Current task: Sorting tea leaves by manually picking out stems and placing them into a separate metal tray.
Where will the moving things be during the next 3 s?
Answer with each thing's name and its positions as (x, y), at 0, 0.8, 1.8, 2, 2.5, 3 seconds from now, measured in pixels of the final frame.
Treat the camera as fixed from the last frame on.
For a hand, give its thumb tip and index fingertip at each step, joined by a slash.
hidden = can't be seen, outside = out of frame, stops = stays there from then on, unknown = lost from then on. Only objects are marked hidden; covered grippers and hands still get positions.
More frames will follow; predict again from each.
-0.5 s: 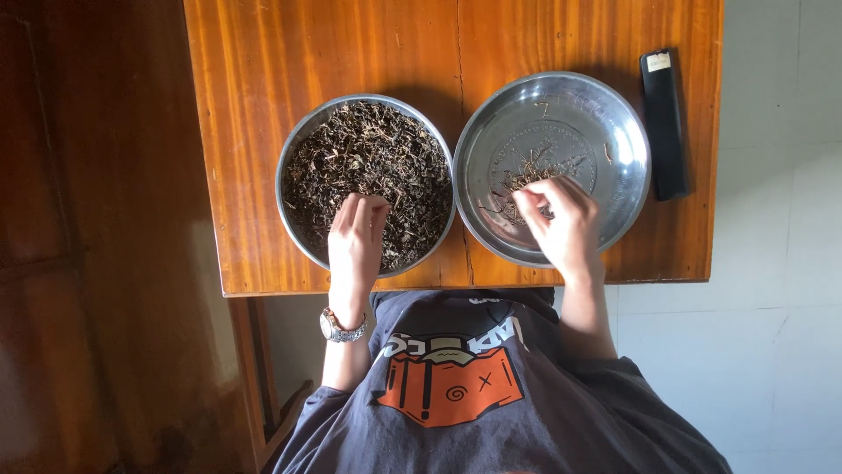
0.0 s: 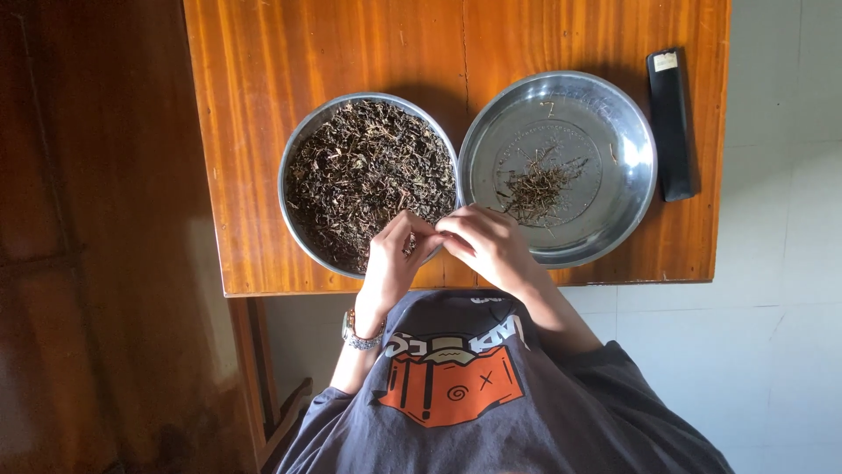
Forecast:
small brown tea stem: (438, 233) (431, 237) (452, 219) (449, 223) (452, 221) (470, 210)
left hand: (445, 238)/(434, 236) (437, 241)/(427, 242) (403, 212)/(393, 203) (401, 213)/(394, 205) (398, 216)/(393, 214) (399, 215)/(388, 221)
right hand: (444, 236)/(439, 225) (436, 243)/(436, 241) (449, 224)/(452, 227) (450, 225)/(455, 225) (450, 223)/(456, 222) (473, 210)/(473, 218)

